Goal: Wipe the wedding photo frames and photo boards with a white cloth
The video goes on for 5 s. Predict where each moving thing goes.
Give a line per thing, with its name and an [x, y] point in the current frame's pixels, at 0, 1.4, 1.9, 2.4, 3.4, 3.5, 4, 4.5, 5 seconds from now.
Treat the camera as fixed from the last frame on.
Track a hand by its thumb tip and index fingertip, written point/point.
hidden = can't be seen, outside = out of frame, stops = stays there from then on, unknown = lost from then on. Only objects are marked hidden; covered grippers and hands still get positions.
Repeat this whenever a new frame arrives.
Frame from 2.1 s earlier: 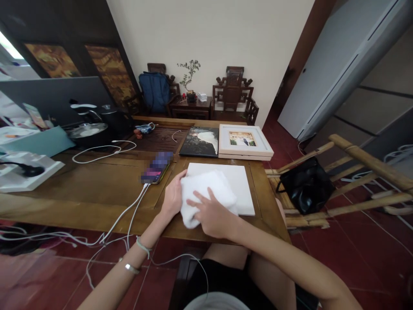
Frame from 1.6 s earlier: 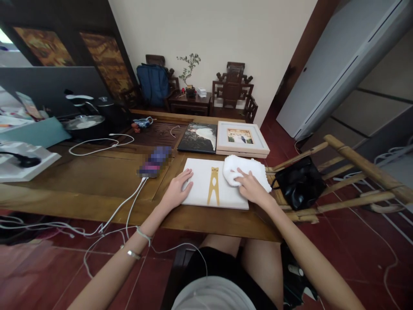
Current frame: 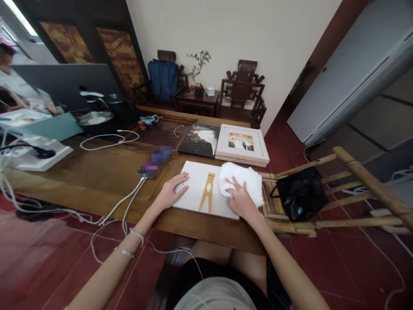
white cloth: [241, 183] [241, 204] [240, 189] [242, 196] [240, 181] [242, 191] [236, 180] [237, 195] [237, 176]
right hand: [236, 199]/[224, 193] [242, 228]/[227, 225] [235, 207]/[224, 202] [239, 216]/[225, 210] [237, 200]/[225, 196] [237, 208]/[226, 206] [235, 192]/[224, 194] [240, 215]/[225, 213] [234, 193]/[223, 189]

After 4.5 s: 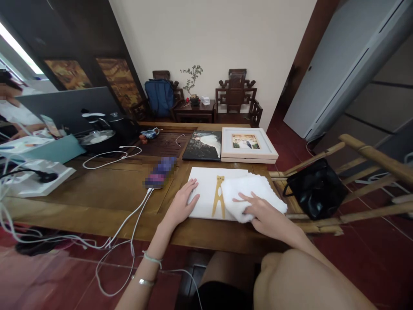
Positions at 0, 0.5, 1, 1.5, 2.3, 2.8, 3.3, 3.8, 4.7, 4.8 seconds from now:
white cloth: [252, 195] [248, 176] [254, 210] [246, 177] [218, 205] [222, 177] [218, 195] [217, 178] [207, 170] [215, 170]
left hand: [198, 195]/[200, 184] [198, 195]/[200, 184] [198, 195]/[200, 184] [198, 195]/[200, 184] [195, 193]/[200, 184] [195, 193]/[200, 183] [195, 193]/[200, 183] [187, 188]/[192, 177] [196, 194]/[198, 185] [196, 195]/[198, 185]
right hand: [259, 217]/[242, 218] [247, 194]/[235, 192] [274, 229]/[257, 232] [244, 192]/[232, 191] [214, 227]/[207, 227] [220, 195]/[206, 192] [210, 215]/[202, 216] [213, 199]/[202, 195] [206, 181]/[196, 183] [212, 181]/[203, 182]

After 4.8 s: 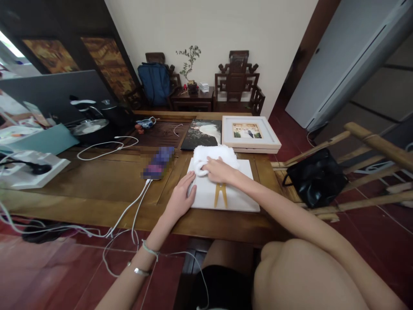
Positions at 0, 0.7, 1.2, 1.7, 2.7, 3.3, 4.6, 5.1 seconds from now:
white cloth: [215, 160] [253, 184] [251, 172] [248, 176] [232, 167] [254, 168] [219, 181] [235, 187]
left hand: [195, 186]/[198, 176] [196, 186]/[198, 175] [208, 201]/[203, 176] [199, 189]/[203, 178] [198, 188]/[202, 176] [198, 188]/[201, 177] [194, 184]/[194, 172] [195, 185]/[195, 172]
right hand: [212, 172]/[202, 173] [249, 201]/[235, 196] [247, 189]/[234, 185] [247, 193]/[236, 194] [221, 177]/[217, 179] [245, 181]/[235, 180] [221, 201]/[206, 201] [248, 204]/[223, 203]

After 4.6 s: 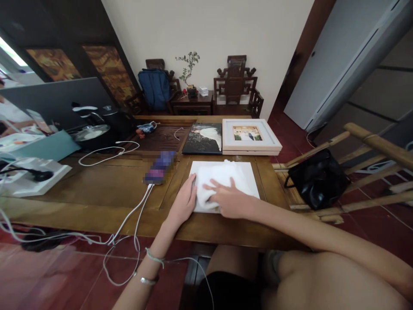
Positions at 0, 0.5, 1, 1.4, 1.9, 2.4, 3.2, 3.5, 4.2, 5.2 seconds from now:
white cloth: [221, 184] [237, 190] [224, 167] [211, 194] [209, 163] [251, 169] [248, 166] [250, 190] [248, 163] [245, 168]
left hand: [196, 187]/[196, 175] [198, 188]/[197, 176] [195, 186]/[197, 175] [181, 184]/[190, 173] [198, 189]/[199, 178] [198, 191]/[201, 182] stops
right hand: [224, 205]/[209, 205] [251, 207]/[226, 206] [223, 187]/[210, 184] [216, 212]/[208, 219] [208, 175]/[200, 177] [252, 183]/[238, 182] [248, 185]/[232, 180] [263, 212]/[243, 215] [248, 171]/[236, 174] [247, 182]/[233, 181]

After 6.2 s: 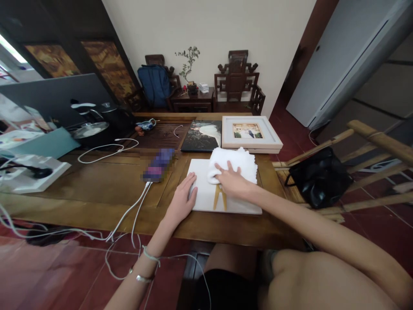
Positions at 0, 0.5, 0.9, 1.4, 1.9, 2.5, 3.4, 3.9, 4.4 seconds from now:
white cloth: [232, 166] [224, 205] [226, 164] [215, 195] [209, 160] [243, 160] [251, 162] [256, 196] [251, 167]
left hand: [197, 188]/[199, 176] [193, 186]/[199, 177] [194, 185]/[198, 176] [181, 181]/[191, 171] [197, 186]/[201, 180] stops
right hand: [229, 186]/[215, 183] [228, 229]/[216, 233] [220, 183]/[210, 179] [217, 220]/[208, 225] [206, 175]/[195, 174] [245, 174]/[234, 176] [253, 179]/[236, 176] [265, 219]/[242, 221] [253, 186]/[237, 181]

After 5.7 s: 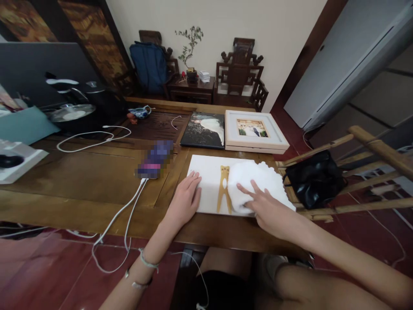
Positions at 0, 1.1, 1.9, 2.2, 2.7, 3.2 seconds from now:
white cloth: [257, 187] [253, 169] [255, 167] [261, 203] [247, 165] [225, 170]
left hand: [199, 189]/[204, 179] [199, 188]/[203, 180] [200, 187]/[204, 180] [198, 187]/[201, 179] [192, 183]/[188, 176] [172, 165]/[187, 168]
right hand: [264, 212]/[242, 208] [258, 190]/[238, 187] [256, 188]/[237, 180] [277, 227]/[248, 228] [247, 182]/[228, 179] [214, 220]/[212, 205]

